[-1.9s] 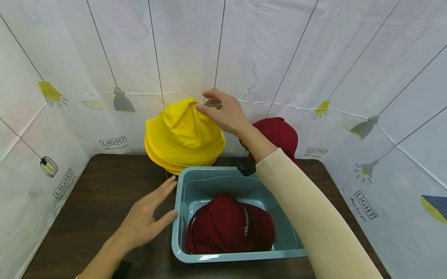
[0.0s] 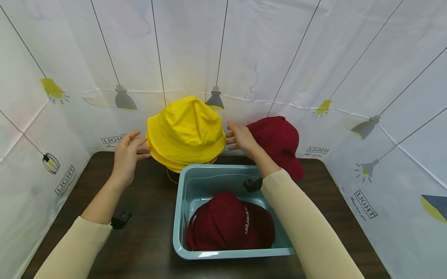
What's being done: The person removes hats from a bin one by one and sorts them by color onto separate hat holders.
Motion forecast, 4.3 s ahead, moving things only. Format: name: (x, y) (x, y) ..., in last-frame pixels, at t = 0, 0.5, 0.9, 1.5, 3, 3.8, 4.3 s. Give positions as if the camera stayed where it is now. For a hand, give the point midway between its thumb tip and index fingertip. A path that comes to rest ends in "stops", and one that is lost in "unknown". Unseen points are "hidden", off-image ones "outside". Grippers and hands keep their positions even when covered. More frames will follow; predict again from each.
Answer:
left hand: (150, 133) (156, 133) (158, 134) (158, 137) (159, 142) (163, 145) (172, 157)
right hand: (232, 125) (232, 129) (231, 133) (227, 134) (224, 136) (233, 128) (235, 131)

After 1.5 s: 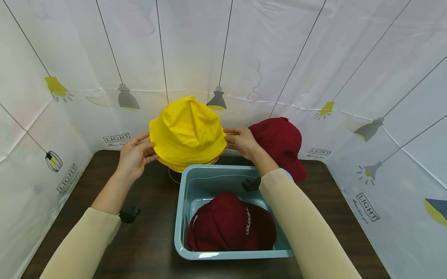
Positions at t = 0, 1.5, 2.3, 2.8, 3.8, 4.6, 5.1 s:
left hand: (160, 137) (161, 142) (166, 145) (175, 156) (186, 184) (194, 202) (193, 205)
right hand: (229, 134) (227, 136) (236, 128) (237, 132) (236, 161) (231, 184) (227, 197)

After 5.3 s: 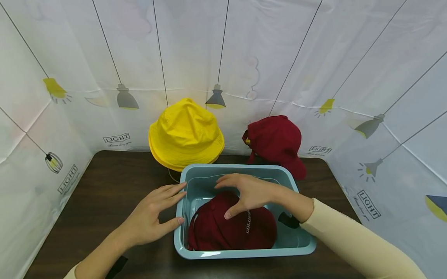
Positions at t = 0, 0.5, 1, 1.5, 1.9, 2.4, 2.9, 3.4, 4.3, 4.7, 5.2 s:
maroon baseball cap with white lettering: (231, 224) (231, 224) (231, 225) (231, 226) (231, 226) (231, 226) (231, 224) (230, 220) (233, 213) (236, 205) (240, 188)
right hand: (225, 200) (223, 206) (225, 209) (226, 214) (229, 218) (231, 216) (232, 210) (236, 205) (247, 193) (253, 183) (264, 166)

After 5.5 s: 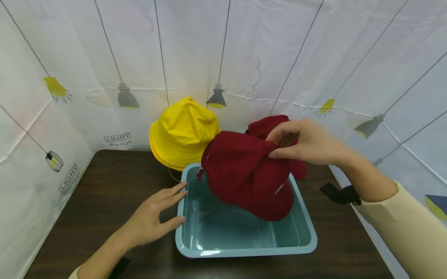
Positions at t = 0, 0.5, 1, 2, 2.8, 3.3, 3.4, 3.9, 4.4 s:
maroon baseball cap with white lettering: (247, 173) (264, 148) (282, 126) (284, 122) (280, 132) (279, 136) stops
right hand: (274, 151) (292, 125) (311, 99) (307, 97) (299, 107) (296, 111) (296, 113) (294, 117) (295, 119)

